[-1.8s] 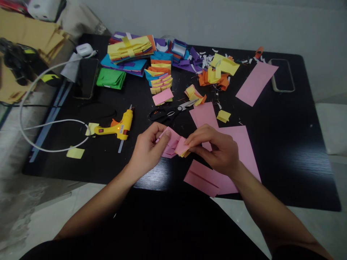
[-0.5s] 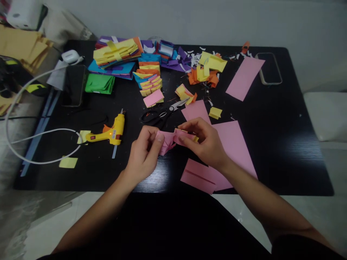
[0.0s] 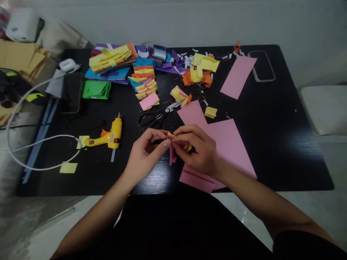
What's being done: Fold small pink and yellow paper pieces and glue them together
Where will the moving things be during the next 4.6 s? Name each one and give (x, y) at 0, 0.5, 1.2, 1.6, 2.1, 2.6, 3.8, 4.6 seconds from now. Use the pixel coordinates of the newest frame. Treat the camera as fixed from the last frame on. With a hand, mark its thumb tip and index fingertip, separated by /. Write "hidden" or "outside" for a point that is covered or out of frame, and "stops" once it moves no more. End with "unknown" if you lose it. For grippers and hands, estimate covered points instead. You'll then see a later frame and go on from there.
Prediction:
small folded pink paper: (171, 149) (172, 150) (167, 135) (165, 139) (166, 138) (166, 136) (162, 143) (163, 145)
folded yellow and pink paper: (179, 142) (178, 142) (173, 139) (170, 138) (174, 139) (187, 133) (206, 119) (206, 119)
left hand: (170, 141)/(167, 140) (171, 143)/(165, 140) (169, 141)/(170, 144) (168, 141)/(168, 144) (167, 143)/(168, 146) (161, 142)/(161, 146) (153, 148)/(152, 153) (152, 150)/(161, 145)
right hand: (176, 143)/(172, 142) (174, 145)/(174, 146) (176, 152)/(171, 153) (178, 144)/(172, 138) (182, 141)/(178, 137) (195, 128)/(195, 125) (170, 146)/(166, 148) (170, 149)/(155, 148)

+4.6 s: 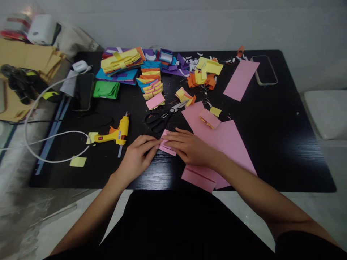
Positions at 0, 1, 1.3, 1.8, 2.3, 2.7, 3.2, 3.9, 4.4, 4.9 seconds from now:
small folded pink paper: (168, 143) (168, 142) (169, 142) (168, 142) (168, 142) (168, 142) (169, 142) (171, 143) (174, 140) (174, 140)
folded yellow and pink paper: (209, 119) (209, 119) (209, 119) (209, 119) (209, 119) (209, 119) (209, 119) (209, 119) (210, 119) (201, 128)
yellow hot glue gun: (120, 132) (120, 140) (139, 146) (138, 144) (142, 153) (150, 159) (154, 156) (128, 147) (123, 143) (121, 141)
left hand: (157, 147)/(165, 143) (123, 147)/(124, 137) (143, 152)/(140, 153) (142, 149)/(137, 152) (146, 158)/(139, 161) (153, 164)/(144, 166) (158, 161)/(149, 162) (120, 155)/(126, 147) (110, 149)/(117, 137) (176, 152)/(177, 136)
right hand: (175, 147)/(160, 145) (174, 147)/(165, 142) (173, 147)/(166, 141) (173, 146)/(167, 141) (176, 147)/(166, 141) (179, 148)/(166, 142) (177, 143)/(166, 140) (178, 137)/(169, 138) (204, 120)/(204, 112) (200, 136)/(200, 118)

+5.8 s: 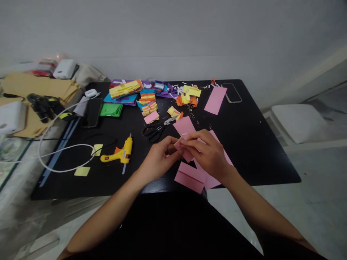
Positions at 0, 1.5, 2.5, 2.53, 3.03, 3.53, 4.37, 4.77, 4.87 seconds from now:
folded yellow and pink paper: (183, 148) (168, 151) (162, 159) (162, 160) (166, 157) (165, 150) (167, 152) stops
left hand: (185, 151)/(183, 147) (165, 155)/(166, 149) (158, 157)/(157, 152) (158, 157)/(157, 153) (162, 152)/(160, 150) (162, 145)/(160, 144) (161, 146)/(160, 145) stops
right hand: (185, 144)/(180, 145) (176, 153)/(173, 153) (167, 168)/(167, 162) (168, 168)/(167, 162) (171, 163)/(170, 160) (170, 154)/(168, 155) (173, 152)/(171, 153) (179, 151)/(173, 157) (179, 152)/(173, 157)

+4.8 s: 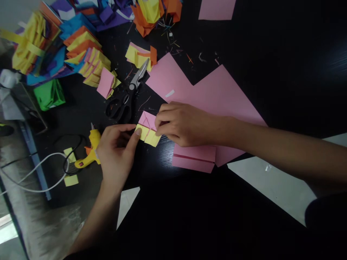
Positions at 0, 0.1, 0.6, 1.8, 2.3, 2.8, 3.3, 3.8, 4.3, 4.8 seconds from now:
small folded pink paper: (148, 122) (148, 122) (148, 122) (148, 122) (157, 127) (156, 138) (133, 162) (123, 170) (127, 170) (125, 167)
folded yellow and pink paper: (148, 135) (148, 135) (147, 135) (148, 135) (145, 135) (141, 143) (121, 159) (105, 163) (112, 162) (109, 162)
left hand: (139, 132)/(136, 126) (139, 132)/(136, 127) (150, 146)/(148, 132) (153, 147)/(153, 134) (146, 145)/(134, 135) (142, 135)/(128, 123) (130, 157)/(102, 153) (117, 158)/(90, 162) (118, 157)/(92, 154) (113, 159)/(92, 159)
right hand: (165, 128)/(161, 137) (167, 128)/(161, 137) (166, 130)/(162, 139) (161, 131)/(157, 138) (154, 125)/(149, 123) (147, 131)/(133, 132) (129, 159)/(119, 156) (121, 162)/(88, 165) (128, 153)/(104, 155) (125, 154)/(108, 156)

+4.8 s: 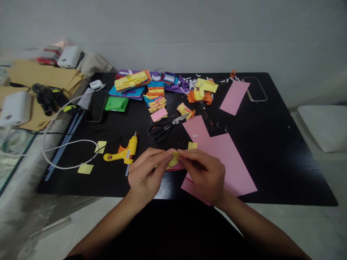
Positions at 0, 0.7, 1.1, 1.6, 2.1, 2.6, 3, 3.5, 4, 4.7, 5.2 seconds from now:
small folded pink paper: (177, 166) (176, 165) (170, 167) (174, 164) (177, 161) (169, 164) (161, 157) (168, 164) (166, 170) (170, 180) (170, 180)
folded yellow and pink paper: (173, 159) (172, 159) (173, 169) (173, 151) (181, 149) (179, 159) (169, 151) (172, 154) (169, 160) (174, 164) (174, 164)
left hand: (169, 159)/(175, 153) (168, 169)/(165, 156) (163, 170)/(167, 167) (169, 147)/(169, 149) (175, 147)/(174, 150) (177, 152)/(174, 154) (160, 146)/(160, 147) (165, 154)/(167, 150) outside (174, 179)/(175, 168) (182, 200)/(183, 189)
right hand: (180, 159)/(176, 155) (182, 155)/(182, 152) (180, 166)/(177, 163) (178, 148)/(180, 146) (178, 151)/(183, 148) (200, 136)/(203, 138) (198, 147)/(198, 154) (190, 156)/(189, 160) (172, 173)/(163, 163) (178, 175)/(174, 177) (180, 205)/(185, 190)

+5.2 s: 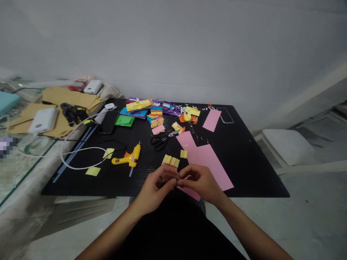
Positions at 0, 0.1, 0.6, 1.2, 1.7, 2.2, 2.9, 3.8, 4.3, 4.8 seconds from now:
small folded pink paper: (168, 170) (168, 170) (168, 170) (168, 170) (168, 170) (167, 169) (166, 142) (171, 139) (173, 138) (176, 134)
folded yellow and pink paper: (171, 161) (171, 161) (171, 161) (171, 161) (171, 161) (170, 160) (173, 138) (178, 138) (179, 137) (183, 135)
yellow hot glue gun: (132, 157) (132, 157) (132, 157) (132, 157) (132, 157) (134, 157) (141, 123) (154, 140) (153, 138) (146, 135)
left hand: (177, 179)/(178, 174) (177, 181)/(178, 175) (177, 191)/(179, 181) (176, 198)/(179, 185) (157, 174)/(157, 171) (125, 159)/(131, 148) (145, 128)/(146, 129) (156, 142)/(154, 145) (155, 140)/(152, 144) (147, 139)/(147, 136)
right hand: (176, 183)/(179, 177) (177, 182)/(179, 176) (178, 183)/(184, 180) (179, 187)/(182, 184) (190, 154)/(187, 156) (172, 169)/(168, 157) (168, 146)/(170, 132) (171, 143)/(173, 140) (172, 142)/(175, 139) (177, 137)/(179, 135)

